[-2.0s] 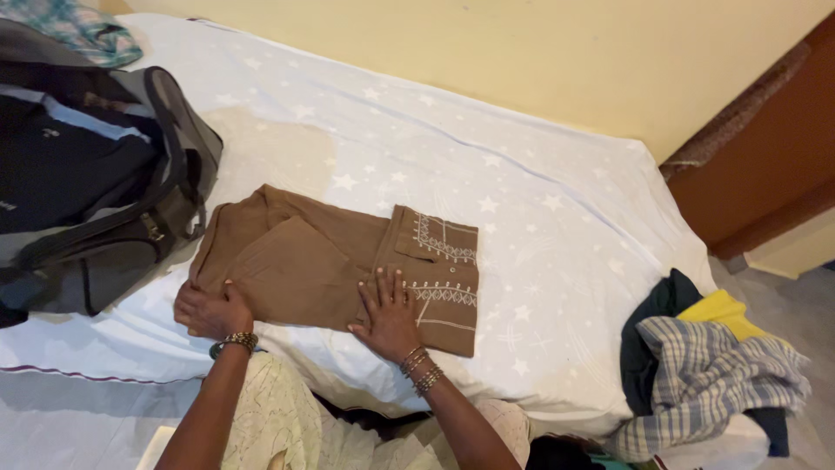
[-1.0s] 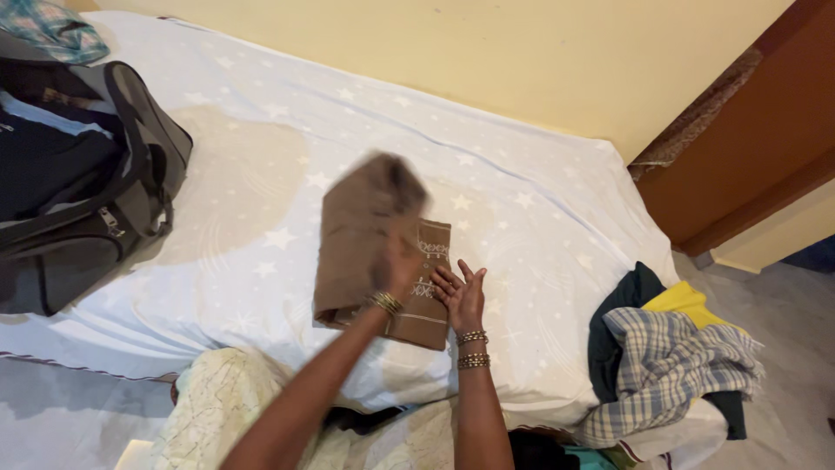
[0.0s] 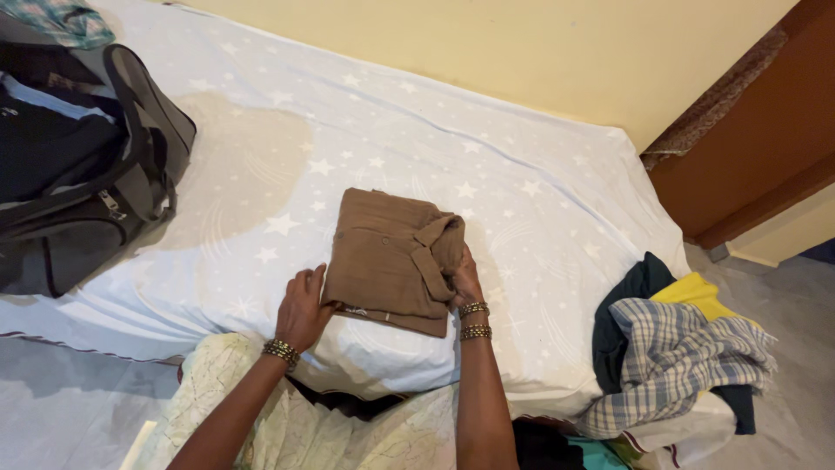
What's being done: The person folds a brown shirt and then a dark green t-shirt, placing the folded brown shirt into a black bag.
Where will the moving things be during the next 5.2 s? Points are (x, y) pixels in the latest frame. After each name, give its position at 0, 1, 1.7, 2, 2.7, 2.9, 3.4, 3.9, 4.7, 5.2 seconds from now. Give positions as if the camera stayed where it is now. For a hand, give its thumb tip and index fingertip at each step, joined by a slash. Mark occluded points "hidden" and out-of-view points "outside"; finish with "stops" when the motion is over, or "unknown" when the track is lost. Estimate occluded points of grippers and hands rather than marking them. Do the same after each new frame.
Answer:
brown collared shirt: (393, 261) (381, 258) (380, 254) (388, 259) (383, 298) (402, 313) (398, 205) (359, 262) (349, 258) (352, 259)
left hand: (333, 304)/(324, 262) (319, 307)/(315, 277) (418, 304)/(415, 317) (405, 320)/(403, 327) (339, 363)/(338, 357) (317, 331)/(320, 329) (303, 183)/(306, 189) (296, 274)/(283, 256) (386, 282)/(387, 282) (395, 290)/(400, 274)
right hand: (442, 270)/(451, 237) (456, 252)/(470, 249) (445, 256)/(456, 246) (447, 279)/(466, 260) (451, 286)/(454, 273) (483, 293)/(490, 275) (492, 231)/(501, 214) (433, 311)/(431, 303) (434, 261)/(435, 259) (422, 265)/(420, 255)

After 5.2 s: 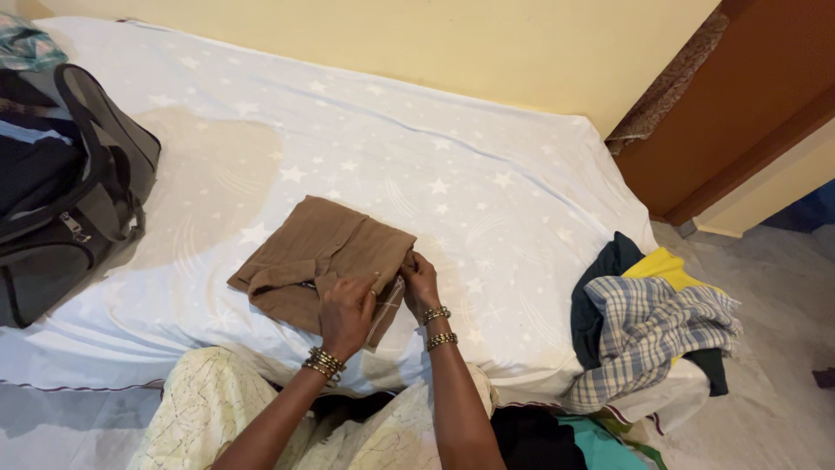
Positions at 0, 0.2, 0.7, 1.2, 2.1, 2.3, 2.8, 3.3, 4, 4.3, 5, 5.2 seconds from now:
left hand: (371, 292)/(375, 275) (378, 305)/(383, 287) (378, 336)/(386, 313) (373, 343)/(382, 321) (243, 267)/(231, 283) (239, 269)/(238, 271) (256, 270)/(245, 278) (239, 254)/(232, 262) (233, 269)/(222, 270) (365, 342)/(362, 311) (382, 336)/(387, 311) (383, 342)/(388, 316)
right hand: (400, 264)/(398, 255) (400, 258)/(394, 252) (414, 244)/(414, 241) (417, 239)/(412, 231) (398, 251)/(404, 265) (398, 254)/(405, 256) (401, 276)/(404, 286) (386, 315)/(388, 317) (406, 299)/(405, 306) (415, 271)/(417, 264) (403, 268)/(404, 249) (411, 262)/(411, 248)

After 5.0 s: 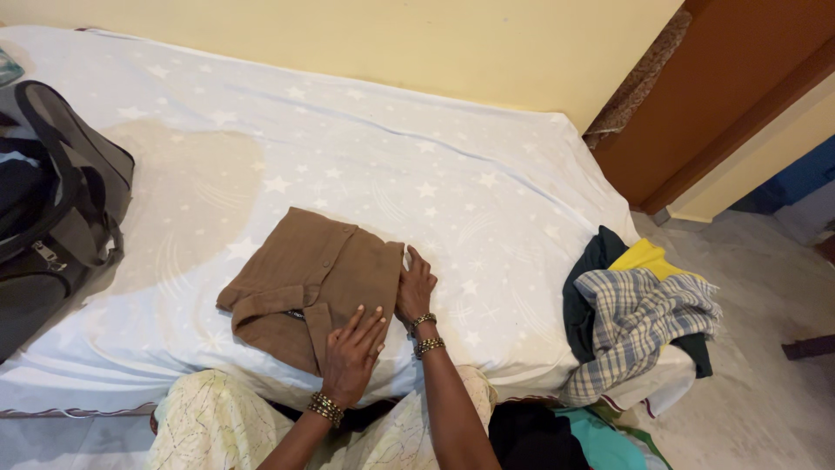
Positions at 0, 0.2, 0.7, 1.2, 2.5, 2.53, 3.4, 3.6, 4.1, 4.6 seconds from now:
brown collared shirt: (317, 287) (319, 288) (318, 283) (319, 282) (326, 280) (325, 281) (333, 292) (333, 293) (329, 289) (328, 288)
left hand: (381, 346)/(384, 320) (381, 352)/(385, 325) (376, 354)/(382, 326) (378, 354)/(384, 327) (346, 242)/(334, 224) (334, 235)/(324, 222) (298, 220)/(296, 224) (295, 225)/(296, 232) (277, 206)/(277, 211) (276, 203)/(274, 208)
right hand: (396, 276)/(396, 257) (403, 269)/(402, 255) (406, 250)/(408, 240) (414, 248)/(413, 246) (413, 247)/(408, 254) (413, 247)/(409, 255) (411, 250)/(413, 260) stops

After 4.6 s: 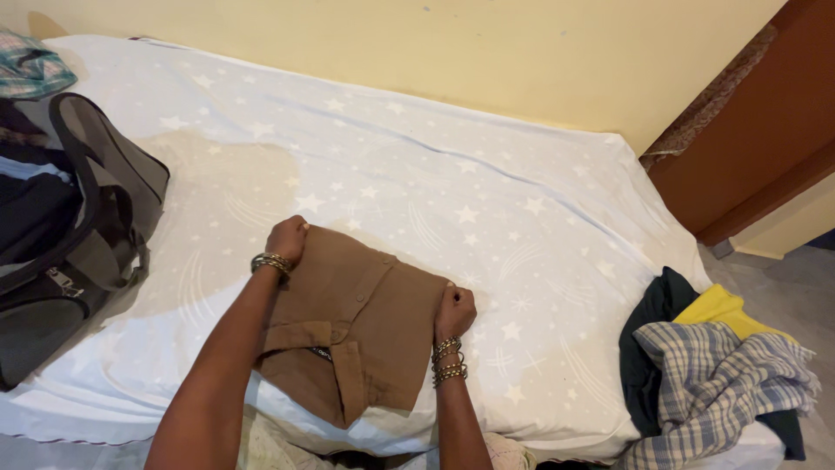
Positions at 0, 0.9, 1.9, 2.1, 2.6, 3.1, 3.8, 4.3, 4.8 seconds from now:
left hand: (306, 224)/(304, 228) (316, 255)/(305, 241) (365, 294)/(367, 267) (364, 296)/(366, 268) (362, 313)/(355, 274) (272, 359)/(256, 333) (275, 353)/(266, 339) (262, 355)/(250, 346) (262, 365)/(256, 346)
right hand: (452, 284)/(451, 294) (449, 285)/(458, 292) (364, 297)/(378, 270) (374, 297)/(413, 279) (383, 349)/(415, 317) (390, 353)/(415, 324) (378, 356)/(402, 328) (300, 374)/(313, 341) (330, 324)/(328, 320)

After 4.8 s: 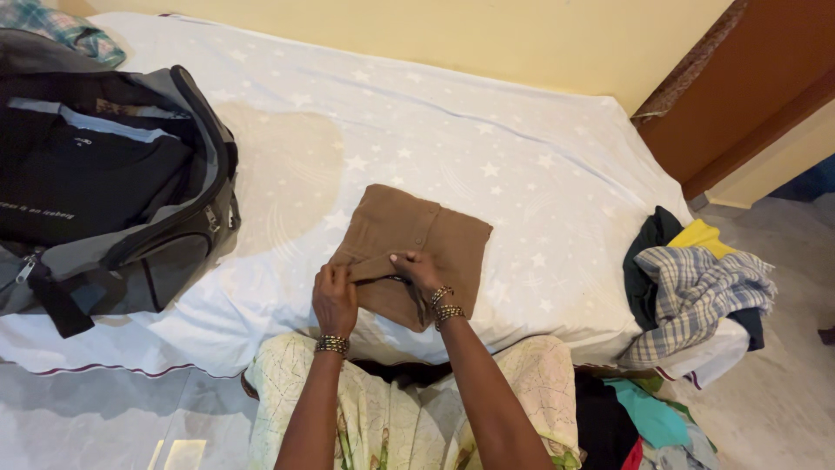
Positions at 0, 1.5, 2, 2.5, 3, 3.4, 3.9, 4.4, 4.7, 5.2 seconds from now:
left hand: (352, 284)/(348, 268) (343, 259)/(339, 250) (345, 243)/(340, 241) (364, 256)/(348, 242) (333, 259)/(327, 248) (333, 263)/(333, 246) (325, 265)/(325, 244) (311, 267)/(323, 251) (311, 263)/(320, 256) (303, 263)/(308, 253)
right hand: (392, 258)/(388, 257) (365, 282)/(376, 261) (383, 272)/(389, 254) (410, 249)/(405, 242) (364, 299)/(369, 260) (427, 285)/(438, 268) (466, 302)/(475, 291) (474, 300)/(483, 293) (427, 336)/(429, 305) (431, 340)/(422, 304)

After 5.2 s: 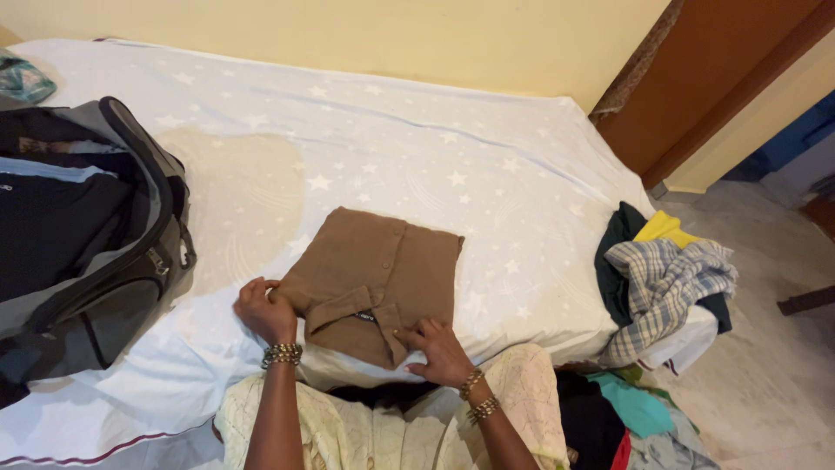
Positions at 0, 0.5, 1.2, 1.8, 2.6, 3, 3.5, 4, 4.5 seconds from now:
brown collared shirt: (373, 283) (373, 285) (373, 284) (389, 265) (387, 262) (382, 263) (388, 268) (377, 275) (373, 271)
left hand: (274, 295)/(279, 284) (345, 284)/(341, 264) (288, 290)/(265, 292) (305, 229)/(304, 242) (303, 255)/(307, 258) (296, 267)/(294, 275) (335, 230)/(320, 212) (384, 250)/(380, 225) (383, 246)/(371, 222)
right hand: (412, 361)/(400, 326) (392, 283)/(399, 255) (430, 333)/(442, 350) (460, 277)/(458, 256) (458, 284)/(449, 285) (451, 298)/(444, 302) (440, 268)/(456, 250) (393, 259)/(400, 236) (397, 276)/(403, 249)

